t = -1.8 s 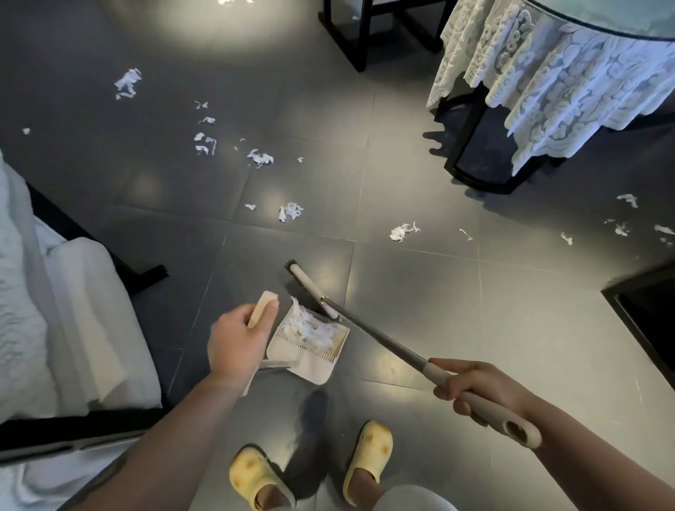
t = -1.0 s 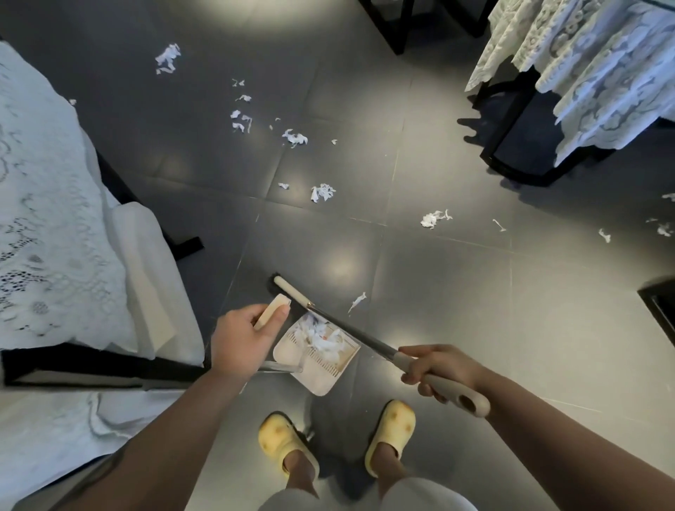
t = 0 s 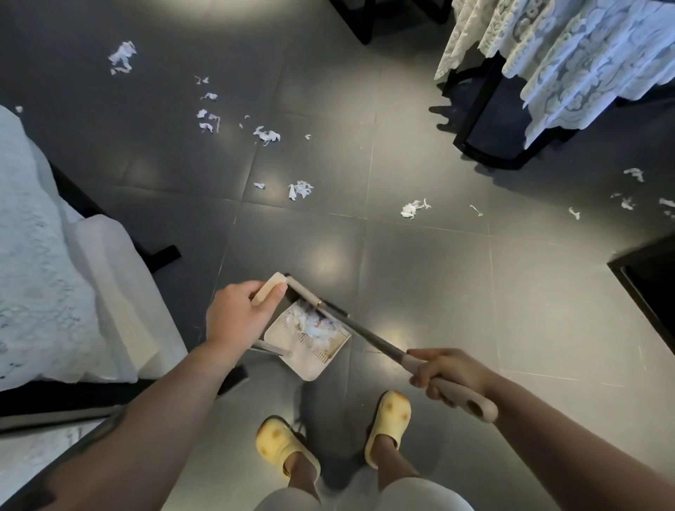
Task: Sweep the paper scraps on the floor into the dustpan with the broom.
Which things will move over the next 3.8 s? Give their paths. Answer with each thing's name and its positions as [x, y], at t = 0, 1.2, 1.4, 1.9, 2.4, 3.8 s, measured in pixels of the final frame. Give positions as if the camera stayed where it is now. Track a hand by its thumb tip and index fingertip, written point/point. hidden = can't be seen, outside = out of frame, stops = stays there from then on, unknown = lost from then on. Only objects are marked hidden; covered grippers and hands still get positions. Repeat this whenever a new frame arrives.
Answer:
long-handled broom: [378, 342] [400, 331] [412, 335] [475, 358] [594, 327] [570, 149]
long-handled beige dustpan: [307, 341] [295, 361] [281, 374] [323, 326] [451, 265] [486, 126]
wad of white and orange scraps: [313, 328] [294, 346] [283, 357] [328, 314] [455, 253] [485, 118]
left hand: [284, 280]/[275, 299] [278, 302]/[271, 328] [261, 315]/[263, 341] [309, 290]/[303, 315] [407, 202]/[403, 229] [446, 100]/[450, 127]
right hand: [419, 381]/[407, 361] [436, 383]/[424, 366] [441, 385]/[437, 361] [486, 416]/[488, 402] [598, 373]/[603, 371] [571, 175]/[574, 171]

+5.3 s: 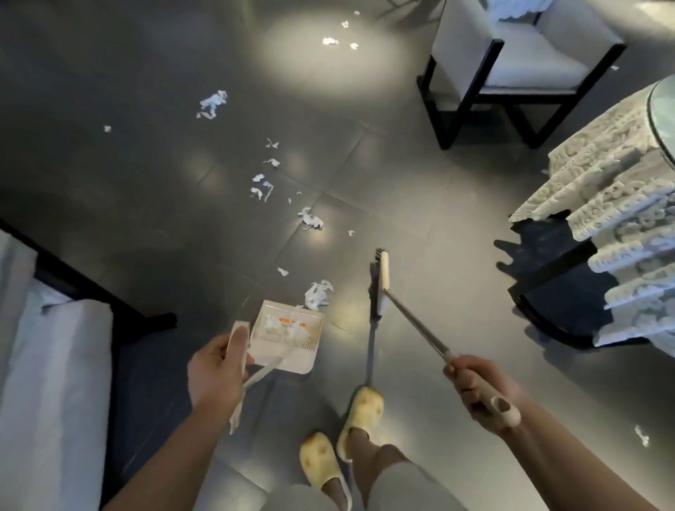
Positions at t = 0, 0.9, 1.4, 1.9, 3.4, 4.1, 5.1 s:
long-handled broom: [427, 335] [295, 239] [311, 204] [326, 173] [294, 151] [211, 128] [167, 114]
long-handled beige dustpan: [285, 339] [203, 230] [130, 181] [181, 155] [208, 115] [100, 90] [78, 97]
wad of white and orange scraps: [287, 328] [204, 221] [132, 173] [184, 148] [211, 110] [103, 84] [77, 92]
white shredded paper clump: [317, 294] [259, 233] [224, 203] stops
curled white paper scrap: [311, 219] [311, 219] [303, 208] [293, 193] [293, 193] [257, 152] [152, 81]
left hand: [239, 328]/[250, 357] [119, 218]/[140, 247] [94, 170]/[100, 191] [105, 129]/[118, 159] [148, 76]/[156, 96] [60, 69]/[68, 91] [45, 80]/[53, 99]
right hand: [437, 372]/[448, 374] [304, 253]/[306, 252] unknown

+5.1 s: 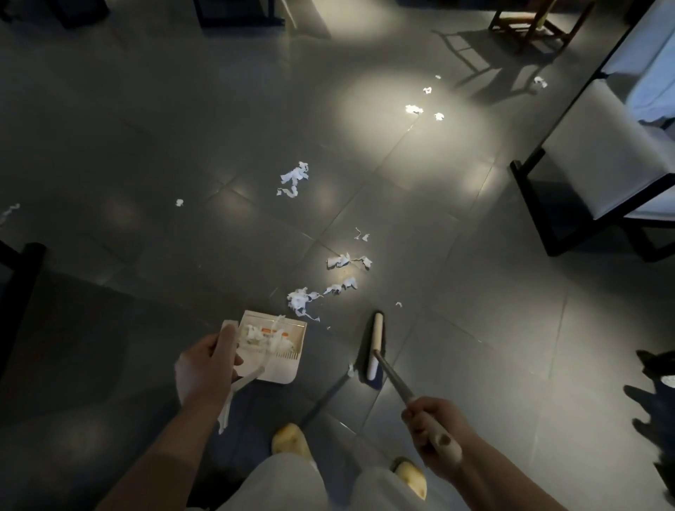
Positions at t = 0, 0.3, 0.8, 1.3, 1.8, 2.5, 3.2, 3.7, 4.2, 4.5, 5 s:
long-handled broom: [397, 381] [419, 353] [453, 308] [427, 283] [405, 243] [342, 261] [392, 211] [428, 190] [481, 169] [476, 156] [444, 114]
long-handled beige dustpan: [270, 349] [262, 351] [277, 335] [342, 299] [333, 284] [262, 344] [346, 285] [405, 257] [475, 257] [473, 230] [452, 156]
wad of white and orange scraps: [269, 339] [264, 341] [278, 326] [340, 289] [329, 275] [255, 335] [338, 281] [396, 254] [467, 253] [466, 227] [445, 154]
white shredded paper clump: [303, 301] [303, 301] [303, 301] [303, 301] [303, 301] [303, 301] [303, 301] [303, 301] [433, 177] [434, 158] [441, 98]
curled white paper scrap: [342, 286] [342, 286] [342, 286] [375, 259] hidden hidden hidden hidden hidden hidden hidden
small white paper shreds: [346, 261] [346, 261] [346, 261] [379, 236] [328, 249] [328, 249] [328, 249] [328, 249] hidden hidden hidden
left hand: [227, 324]/[239, 358] [214, 333]/[228, 368] [227, 321]/[243, 357] [265, 301]/[290, 330] [253, 320]/[274, 331] [272, 338]/[291, 356] [353, 327]/[376, 338] [417, 311]/[430, 312] [491, 277]/[498, 289] [486, 248]/[491, 256] [479, 178]/[481, 186]

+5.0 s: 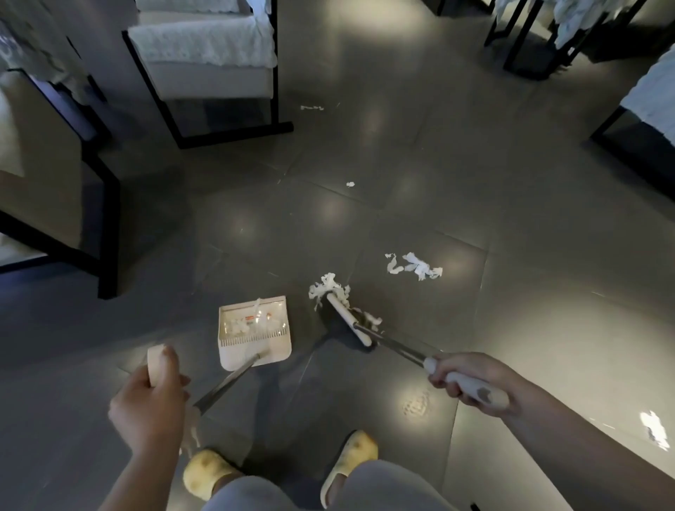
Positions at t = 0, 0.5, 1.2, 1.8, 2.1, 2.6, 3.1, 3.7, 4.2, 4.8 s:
long-handled broom: [401, 349] [369, 311] [366, 333] [369, 351] [345, 333] [387, 341] [326, 309] [322, 284] [290, 264] [317, 270]
long-handled beige dustpan: [254, 334] [290, 338] [247, 361] [280, 356] [274, 357] [249, 369] [242, 333] [175, 304] [152, 255] [197, 250]
wad of white and orange scraps: [253, 321] [289, 326] [245, 348] [280, 346] [273, 346] [247, 356] [241, 323] [176, 294] [154, 246] [199, 243]
white shredded paper clump: [330, 289] [390, 275] [390, 275] [390, 275] [390, 275] [384, 279] [372, 281] stops
left hand: [160, 348]/[183, 373] [168, 364]/[193, 391] [154, 386]/[172, 407] [175, 388]/[193, 413] [170, 393]/[186, 418] [167, 397]/[183, 424] [115, 395]/[140, 412] [97, 319]/[119, 347] [77, 271]/[92, 295] [112, 253]/[128, 281]
right hand: [433, 378]/[427, 372] [391, 333]/[392, 327] [385, 375]/[382, 351] [387, 391]/[384, 392] [369, 368]/[364, 359] [410, 373]/[406, 365] [350, 337]/[346, 320] [345, 319]/[342, 312] [303, 282]/[305, 280] [338, 295]/[342, 291]

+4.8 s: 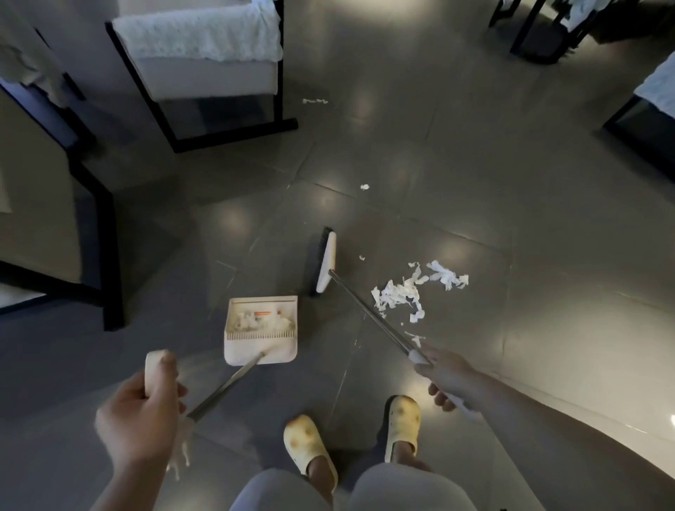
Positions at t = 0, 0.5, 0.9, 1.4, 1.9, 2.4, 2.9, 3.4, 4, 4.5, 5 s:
long-handled broom: [385, 327] [455, 340] [427, 305] [474, 314] [437, 303] [466, 311] [318, 331] [331, 338] [326, 344] [446, 326] [496, 329]
long-handled beige dustpan: [262, 332] [325, 333] [367, 314] [406, 307] [396, 298] [329, 307] [170, 355] [59, 414] [180, 368] [258, 321] [362, 280]
wad of white and orange scraps: [263, 321] [327, 322] [368, 306] [407, 298] [396, 289] [329, 297] [170, 340] [59, 403] [179, 356] [260, 312] [362, 270]
white shredded paper clump: [399, 295] [399, 295] [399, 295] [399, 295] [399, 295] [399, 295] [399, 295] [399, 295] [399, 295] [403, 291] [469, 277]
left hand: [166, 355]/[187, 385] [244, 348]/[255, 375] [290, 333]/[297, 361] [338, 322]/[340, 352] [318, 328]/[328, 359] [225, 340]/[243, 366] [19, 425]/[56, 450] [0, 425]/[25, 440] [95, 383]/[118, 400] [208, 309]/[218, 338] [291, 266]/[296, 299]
right hand: [418, 362]/[415, 351] [501, 391]/[488, 370] [453, 335]/[447, 322] [520, 366]/[506, 344] [462, 331]/[453, 326] [508, 361]/[493, 340] [369, 352]/[357, 334] [402, 365]/[403, 374] [373, 358]/[367, 353] [482, 357]/[477, 363] [554, 351]/[540, 347]

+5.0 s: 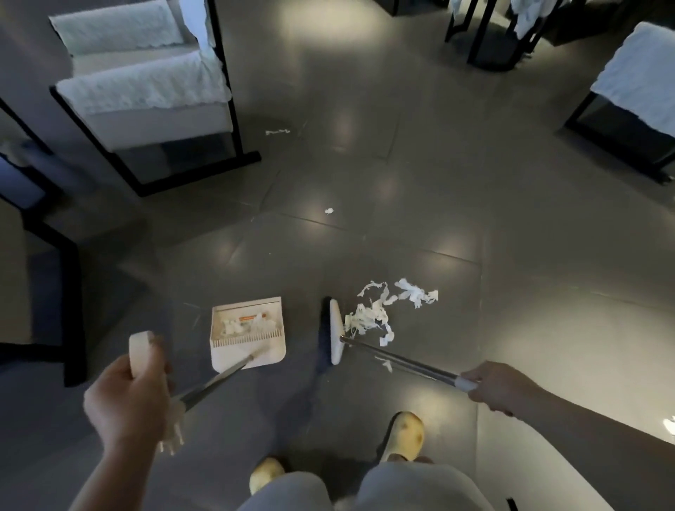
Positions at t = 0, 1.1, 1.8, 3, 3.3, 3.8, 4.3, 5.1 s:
long-handled broom: [413, 366] [530, 328] [567, 337] [488, 266] [432, 221] [408, 208] [440, 181] [364, 145]
long-handled beige dustpan: [248, 335] [363, 315] [400, 287] [334, 229] [303, 186] [284, 153] [307, 138] [300, 99]
wad of white and orange scraps: [248, 325] [362, 306] [399, 280] [335, 222] [304, 181] [285, 148] [306, 133] [300, 94]
white shredded paper clump: [369, 317] [488, 274] [497, 269] [440, 254] [419, 246] stops
left hand: [151, 335]/[170, 365] [299, 298]/[303, 329] [330, 269]/[333, 303] [272, 204]/[280, 240] [243, 164]/[253, 191] [230, 132]/[238, 160] [258, 111]/[263, 137] [248, 79]/[253, 103]
right hand: [467, 387]/[460, 381] [610, 350]/[582, 349] [671, 349]/[632, 345] [534, 281]/[537, 293] [479, 238]/[468, 230] [443, 215]/[445, 222] [479, 198]/[472, 195] [388, 152]/[391, 164]

